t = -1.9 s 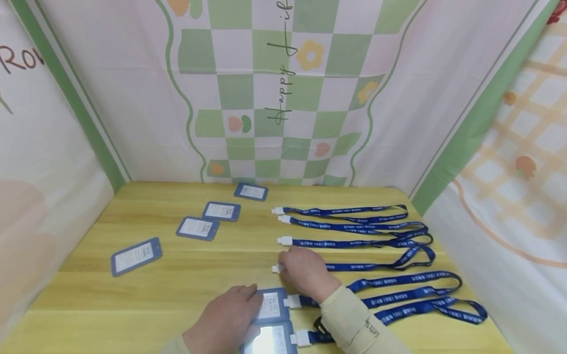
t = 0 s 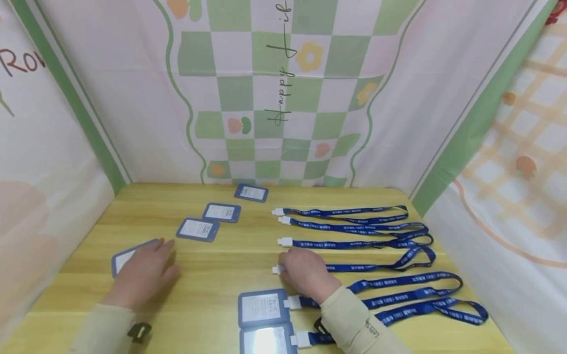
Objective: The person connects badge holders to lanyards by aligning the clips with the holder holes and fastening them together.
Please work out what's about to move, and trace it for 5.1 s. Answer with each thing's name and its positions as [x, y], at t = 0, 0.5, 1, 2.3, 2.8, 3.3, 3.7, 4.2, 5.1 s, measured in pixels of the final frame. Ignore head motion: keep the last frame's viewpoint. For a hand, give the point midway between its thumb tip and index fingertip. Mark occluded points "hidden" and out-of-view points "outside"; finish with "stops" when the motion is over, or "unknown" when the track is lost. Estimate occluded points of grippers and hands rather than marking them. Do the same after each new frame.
blue badge holder: [129, 258] [139, 255] [141, 252] [157, 253] [165, 255] [172, 257] [175, 259] [180, 261] [192, 264]
left hand: [189, 253] [176, 251] [174, 253] [177, 258] [185, 259] [190, 260] [191, 261] [192, 263] [201, 266]

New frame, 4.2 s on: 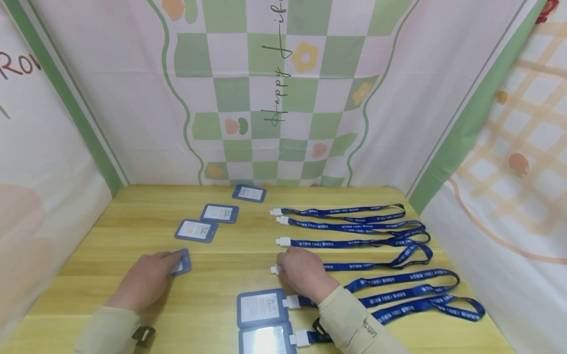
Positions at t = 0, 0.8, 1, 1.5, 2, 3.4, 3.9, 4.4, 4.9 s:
blue badge holder: [178, 262] [190, 264] [193, 265] [198, 264] [203, 264] [216, 266] [221, 267] [225, 267] [230, 267]
left hand: [190, 263] [200, 267] [202, 267] [207, 267] [212, 267] [225, 267] [230, 268] [234, 270] [239, 271]

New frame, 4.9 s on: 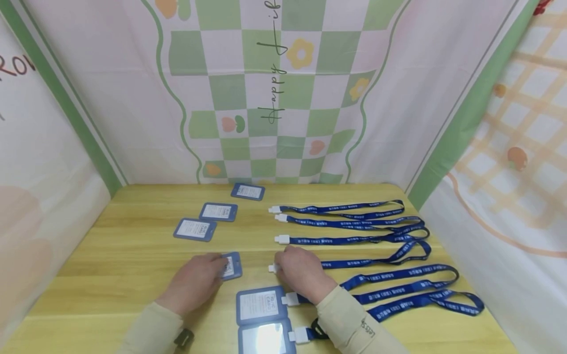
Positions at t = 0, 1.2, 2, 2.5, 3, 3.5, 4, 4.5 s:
blue badge holder: [229, 265] [237, 266] [240, 267] [244, 268] [247, 269] [251, 270] stops
left hand: [237, 269] [245, 267] [248, 267] [253, 267] [256, 268] [259, 270] stops

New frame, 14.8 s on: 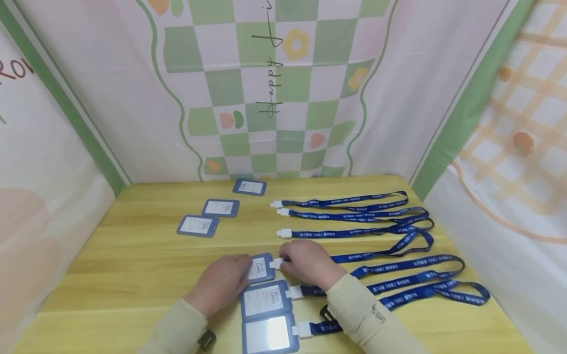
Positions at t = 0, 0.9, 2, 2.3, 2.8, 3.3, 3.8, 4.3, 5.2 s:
blue badge holder: [198, 225] [198, 225] [198, 225] [198, 225] [198, 225] [198, 225] [200, 226] [204, 226] [208, 231]
left hand: [263, 269] [266, 271] [258, 266] [252, 264] [235, 250] [222, 236] [220, 228] [219, 224] [218, 234]
right hand: [292, 261] [299, 237] [295, 239] [292, 239] [289, 241] stops

